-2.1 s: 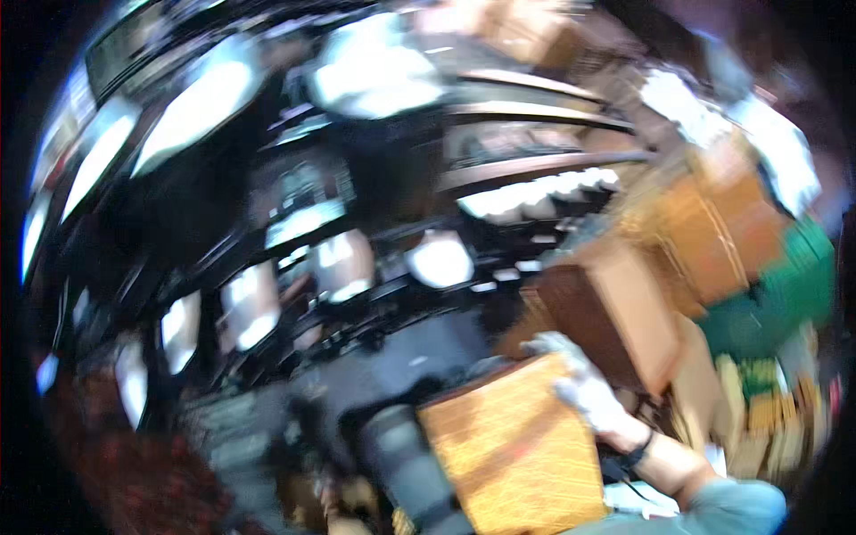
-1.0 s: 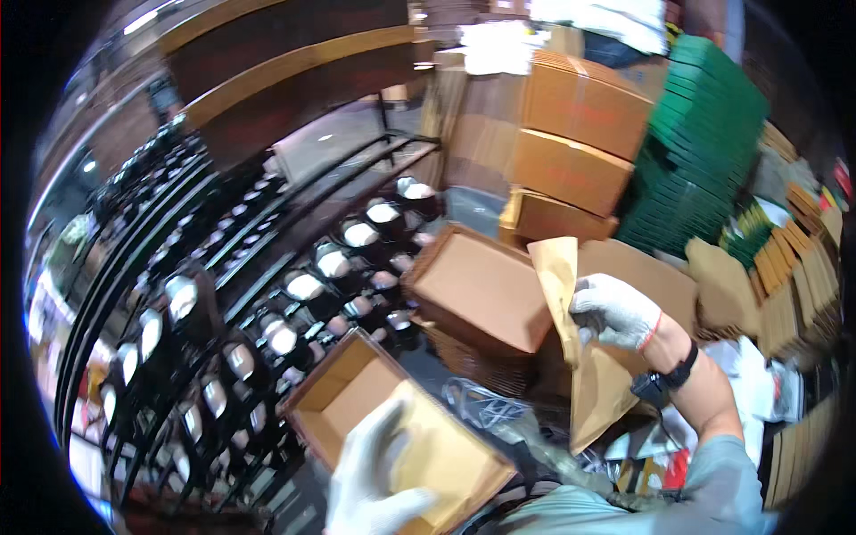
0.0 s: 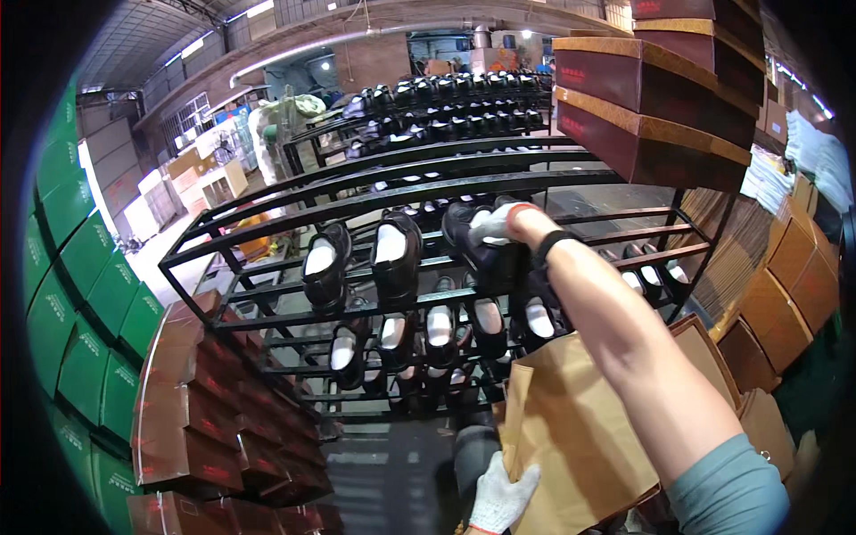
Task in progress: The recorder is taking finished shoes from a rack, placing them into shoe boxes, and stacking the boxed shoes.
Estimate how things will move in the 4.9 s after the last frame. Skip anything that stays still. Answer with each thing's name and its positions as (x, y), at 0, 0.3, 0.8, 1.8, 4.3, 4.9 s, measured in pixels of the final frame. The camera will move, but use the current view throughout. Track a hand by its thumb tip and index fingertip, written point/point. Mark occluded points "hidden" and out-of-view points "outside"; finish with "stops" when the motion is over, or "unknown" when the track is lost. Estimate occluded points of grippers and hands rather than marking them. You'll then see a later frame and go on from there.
maroon shoe box base: hidden hidden (574, 440) (553, 464) hidden hidden
brown wrapping paper sheet: (578, 435) (556, 432) (591, 455) (558, 473) hidden hidden
black leather shoe: (471, 238) (565, 250) hidden hidden hidden hidden
black leather shoe: (508, 241) (605, 260) (651, 362) (578, 448) hidden hidden
bundle of nested maroon box bases: (214, 518) (214, 518) (214, 518) (214, 518) (214, 518) outside
left hand: (539, 467)/(521, 455) (499, 457)/(496, 459) (592, 474)/(593, 466) (523, 492)/(483, 454) outside unknown
right hand: (478, 242)/(493, 235) (572, 247)/(577, 252) (678, 399)/(669, 347) (730, 395)/(726, 373) (353, 463)/(330, 437) (227, 507)/(234, 510)

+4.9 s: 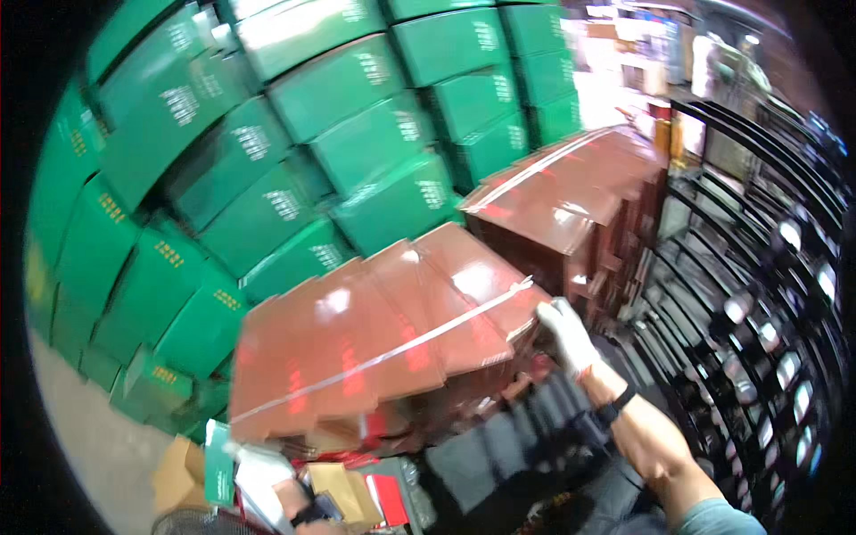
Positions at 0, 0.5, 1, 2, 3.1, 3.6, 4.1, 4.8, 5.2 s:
bundle of nested maroon box bases: (381, 334) (525, 415) (613, 432) (591, 421) (615, 440) (596, 433) stops
thin white binding strap: (381, 356) (443, 519) (570, 428) (599, 405) hidden hidden hidden hidden hidden
maroon shoe box base: hidden hidden hidden hidden hidden hidden hidden outside (726, 513)
left hand: (225, 456)/(234, 434) (381, 490)/(377, 447) (547, 446)/(566, 418) (564, 444)/(562, 405) (537, 453)/(551, 428) (481, 412)/(464, 392) (725, 493)/(710, 484) unknown
right hand: (536, 309)/(530, 314) (573, 444)/(548, 457) (551, 453)/(568, 443) (607, 427)/(611, 432) (711, 436)/(710, 440) outside unknown

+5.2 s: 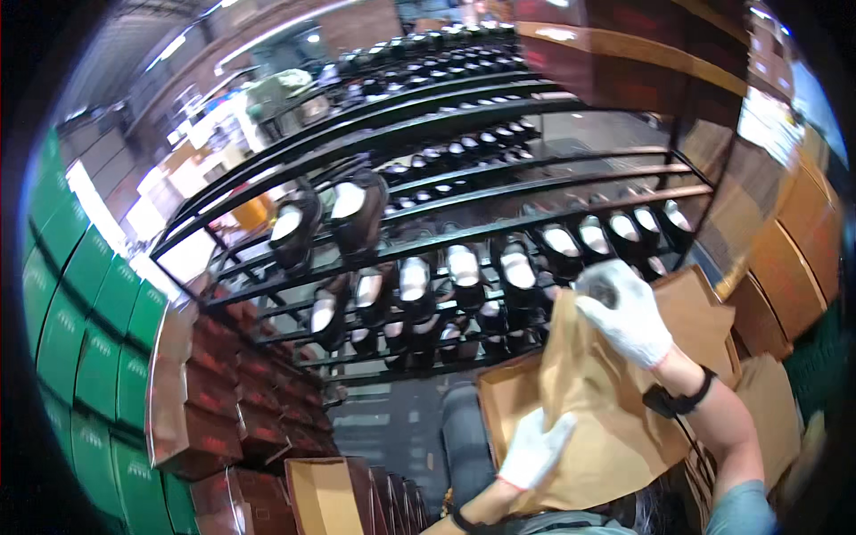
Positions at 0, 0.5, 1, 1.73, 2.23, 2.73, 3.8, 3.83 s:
maroon shoe box base: (515, 408) hidden hidden (534, 429) (539, 429) (565, 359) hidden hidden
brown wrapping paper sheet: (609, 408) (510, 432) (499, 415) (532, 453) (533, 467) hidden hidden hidden
black leather shoe: (293, 227) (293, 245) (348, 216) hidden hidden hidden hidden hidden
black leather shoe: (357, 210) (345, 201) (425, 211) (552, 386) (566, 424) hidden hidden hidden
gold patterned box lid: (695, 308) (695, 308) (695, 308) (695, 308) (690, 326) (574, 428) hidden hidden
left hand: (576, 418)/(562, 427) (495, 448)/(490, 448) (453, 435)/(458, 436) (611, 458)/(576, 417) (553, 407)/(544, 370) (533, 504)/(504, 462) unknown
right hand: (580, 302)/(585, 282) (258, 225)/(314, 199) (367, 206)/(391, 202) (605, 361)/(570, 344) (674, 381)/(682, 376) (601, 470)/(621, 436) unknown

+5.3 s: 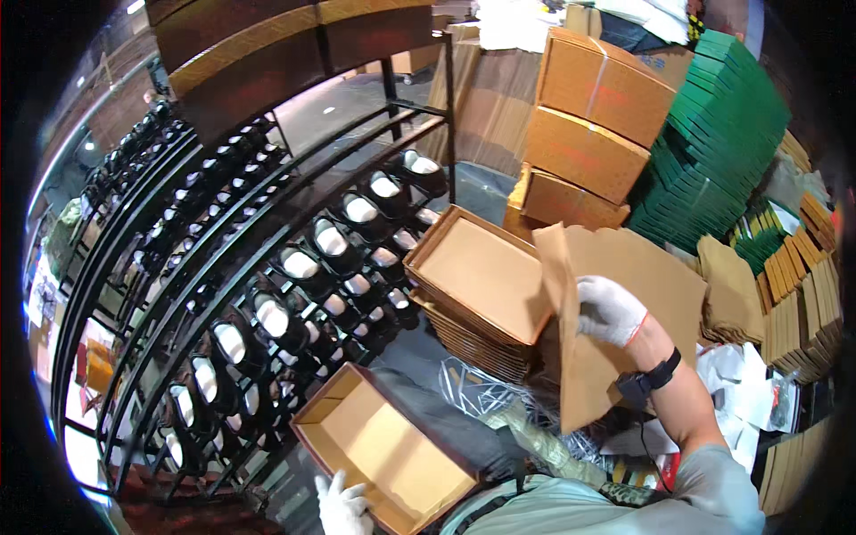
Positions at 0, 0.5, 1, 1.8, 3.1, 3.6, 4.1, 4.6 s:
maroon shoe box base: (381, 452) hidden hidden (398, 440) (345, 380) (371, 393) (400, 406) hidden
brown wrapping paper sheet: (588, 328) (375, 407) (378, 421) (386, 439) hidden hidden hidden hidden
black leather shoe: (389, 193) (389, 193) (409, 184) hidden hidden hidden hidden hidden
black leather shoe: (423, 171) (423, 171) (422, 159) (374, 353) hidden hidden hidden hidden
gold patterned box lid: (481, 274) (481, 274) (481, 274) (481, 274) (412, 432) (415, 445) (379, 453) (379, 453)
maroon shoe box base: hidden hidden hidden outside outside outside (312, 525) (336, 451)
left hand: (361, 508)/(368, 497) (338, 462)/(345, 464) (349, 474)/(337, 469) (427, 432)/(416, 419) (424, 505)/(379, 484) (332, 432)/(317, 415) (330, 521)/(297, 511) (331, 526)/(334, 509)
right hand: (568, 296)/(562, 298) (388, 198)/(407, 169) (399, 163)/(399, 170) (433, 399)/(408, 341) (486, 440)/(475, 390) (362, 390)/(355, 348) (501, 422)/(487, 387) (624, 319)/(629, 320)

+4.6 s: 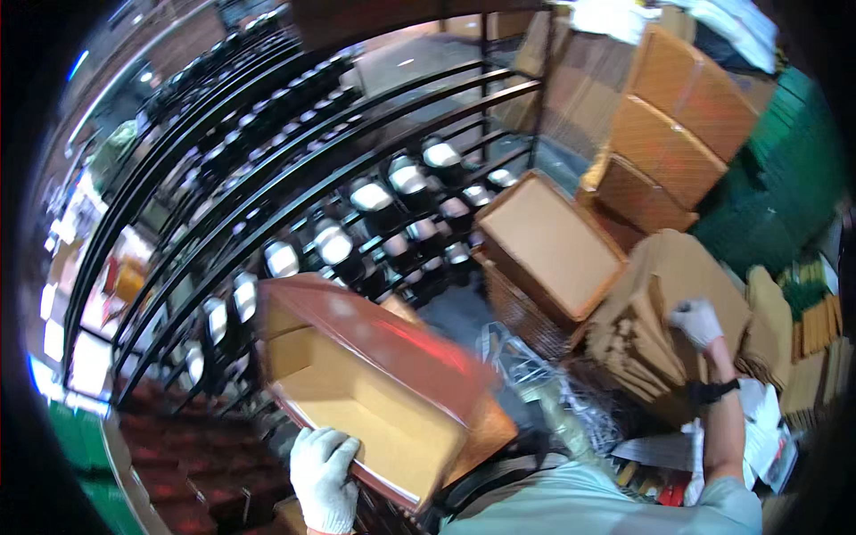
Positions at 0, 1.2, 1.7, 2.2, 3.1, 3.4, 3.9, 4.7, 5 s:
gold patterned box lid: (484, 431) hidden hidden hidden hidden hidden hidden (165, 57) hidden
maroon shoe box base: (372, 388) hidden hidden (380, 388) hidden hidden hidden (148, 24) hidden
brown wrapping paper sheet: (689, 301) (352, 374) (340, 382) (331, 415) hidden hidden hidden hidden hidden
black leather shoe: (408, 181) (432, 206) (385, 400) hidden hidden hidden hidden hidden hidden
black leather shoe: (443, 158) (458, 189) (454, 266) (418, 396) hidden hidden hidden hidden hidden
gold patterned box lid: (551, 245) (551, 245) (551, 245) (551, 245) (408, 370) (420, 369) (419, 357) outside hidden
left hand: (348, 466)/(357, 447) (337, 441)/(343, 440) (339, 443)/(337, 411) (454, 440)/(446, 408) (451, 479)/(365, 437) (383, 395)/(347, 365) (334, 346)/(330, 316) (142, 94)/(148, 90) (348, 497)/(316, 488)
right hand: (672, 318)/(675, 321) (437, 179)/(444, 174) (486, 313)/(471, 258) (387, 380)/(380, 370) (507, 418)/(502, 348) (445, 357)/(425, 281) (463, 336)/(448, 268) outside (658, 316)/(670, 309)

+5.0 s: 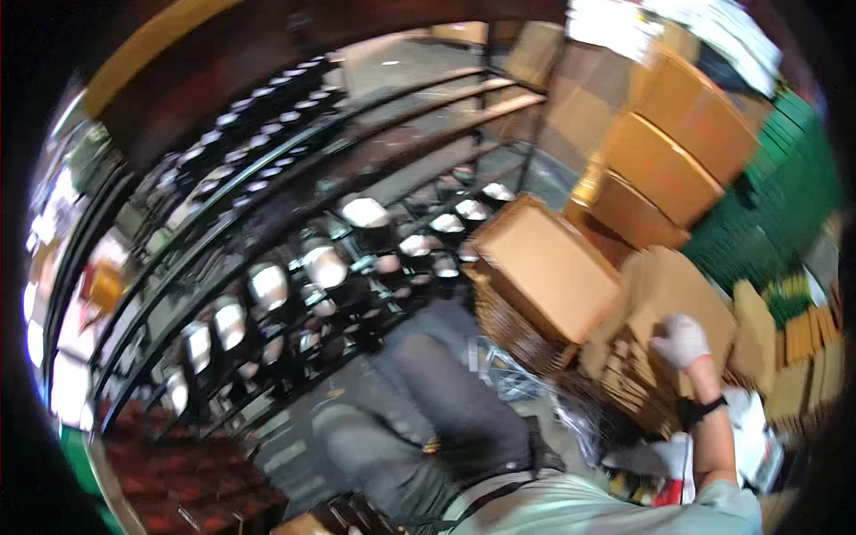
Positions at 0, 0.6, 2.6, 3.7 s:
maroon shoe box base: (305, 526) (402, 433) hidden (427, 415)
brown wrapping paper sheet: (682, 308) (684, 317) (367, 469) (407, 438)
black leather shoe: (322, 265) (322, 265) (414, 369) hidden
black leather shoe: (368, 221) (368, 221) (415, 303) (440, 398)
gold patterned box lid: (546, 267) (546, 267) (546, 267) (565, 249)
left hand: (346, 525)/(313, 517) (366, 484)/(368, 476) (328, 481)/(351, 486) (417, 459)/(363, 439)
right hand: (656, 339)/(666, 332) (655, 350)/(659, 346) (480, 374)/(478, 348) (610, 302)/(606, 290)

